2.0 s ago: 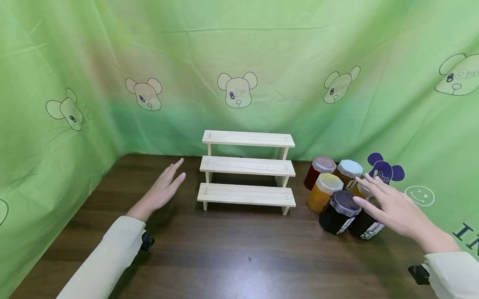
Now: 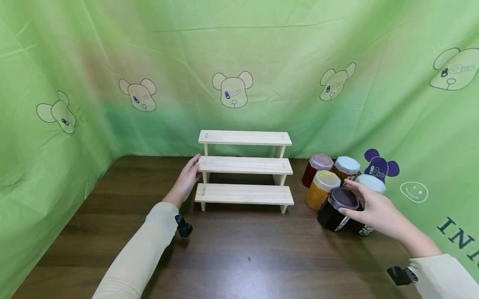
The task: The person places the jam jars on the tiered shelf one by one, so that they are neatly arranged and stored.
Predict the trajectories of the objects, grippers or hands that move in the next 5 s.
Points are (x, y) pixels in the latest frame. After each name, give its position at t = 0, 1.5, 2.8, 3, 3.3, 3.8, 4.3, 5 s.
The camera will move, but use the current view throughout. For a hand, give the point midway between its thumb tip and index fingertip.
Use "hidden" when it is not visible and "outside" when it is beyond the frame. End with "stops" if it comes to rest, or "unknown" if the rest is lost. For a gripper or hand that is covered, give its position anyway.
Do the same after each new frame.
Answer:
dark purple jam jar: (337, 209) (332, 212) (325, 187) (319, 182) (303, 172) (271, 154) (247, 144) (233, 133)
right hand: (354, 195) (343, 211) (337, 185) (330, 179) (312, 171) (280, 154) (255, 146) (242, 134)

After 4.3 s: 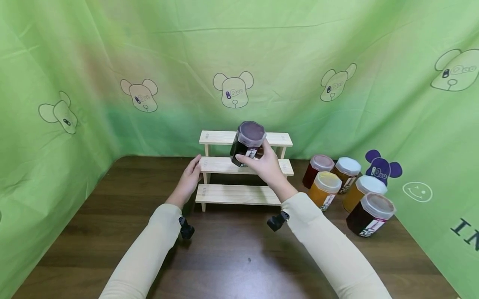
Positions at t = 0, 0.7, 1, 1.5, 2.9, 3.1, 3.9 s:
dark purple jam jar: (248, 145) (234, 133) (230, 130) (230, 124) stops
right hand: (256, 146) (242, 135) (240, 133) (243, 126) (245, 126) (248, 127) (269, 136)

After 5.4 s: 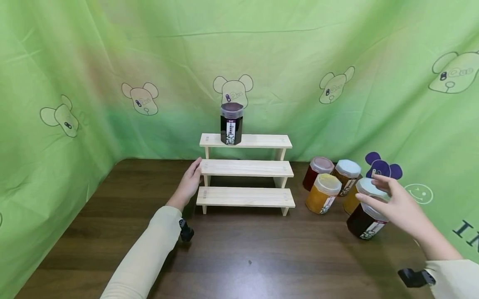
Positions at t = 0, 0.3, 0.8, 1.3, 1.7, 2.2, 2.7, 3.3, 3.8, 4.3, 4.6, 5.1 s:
dark red-brown jam jar with pink label: (369, 218) (369, 218) (369, 218) (371, 218) (371, 217) (371, 217) (371, 218) (380, 208) (382, 192) (375, 181) (360, 173) (333, 157)
right hand: (380, 183) (396, 190) (397, 201) (380, 212) (381, 214) (383, 216) (385, 212) (393, 199) (395, 184) (386, 175) (373, 169) (345, 154)

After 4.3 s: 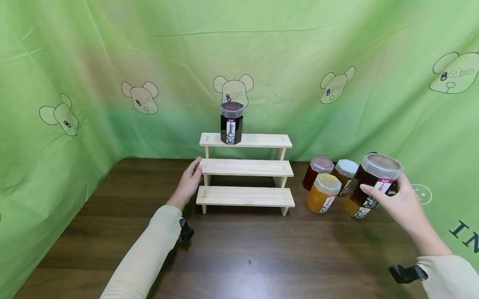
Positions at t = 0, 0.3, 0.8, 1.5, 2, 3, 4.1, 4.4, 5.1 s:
dark red-brown jam jar with pink label: (375, 181) (361, 173) (334, 157) (291, 142) (274, 134) (265, 126) stops
right hand: (386, 176) (373, 169) (345, 154) (301, 139) (285, 132) (278, 125) (276, 123) (276, 123) (278, 127)

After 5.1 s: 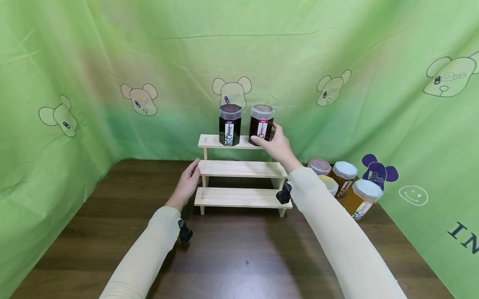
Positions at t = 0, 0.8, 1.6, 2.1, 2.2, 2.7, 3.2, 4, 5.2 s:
right hand: (276, 128) (294, 138) (327, 152) (339, 162) (340, 165) (340, 176) (334, 185) (329, 198) (328, 197)

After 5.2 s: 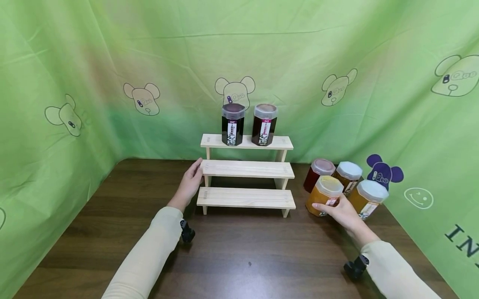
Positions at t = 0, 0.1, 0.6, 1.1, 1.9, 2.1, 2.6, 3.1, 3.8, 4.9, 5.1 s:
yellow-orange jam jar: (324, 196) (325, 195) (328, 187) (324, 179) (294, 168) (284, 166) (258, 163) (242, 160) (232, 156) stops
right hand: (332, 197) (333, 196) (337, 187) (334, 179) (304, 168) (293, 166) (267, 164) (251, 161) (242, 159) stops

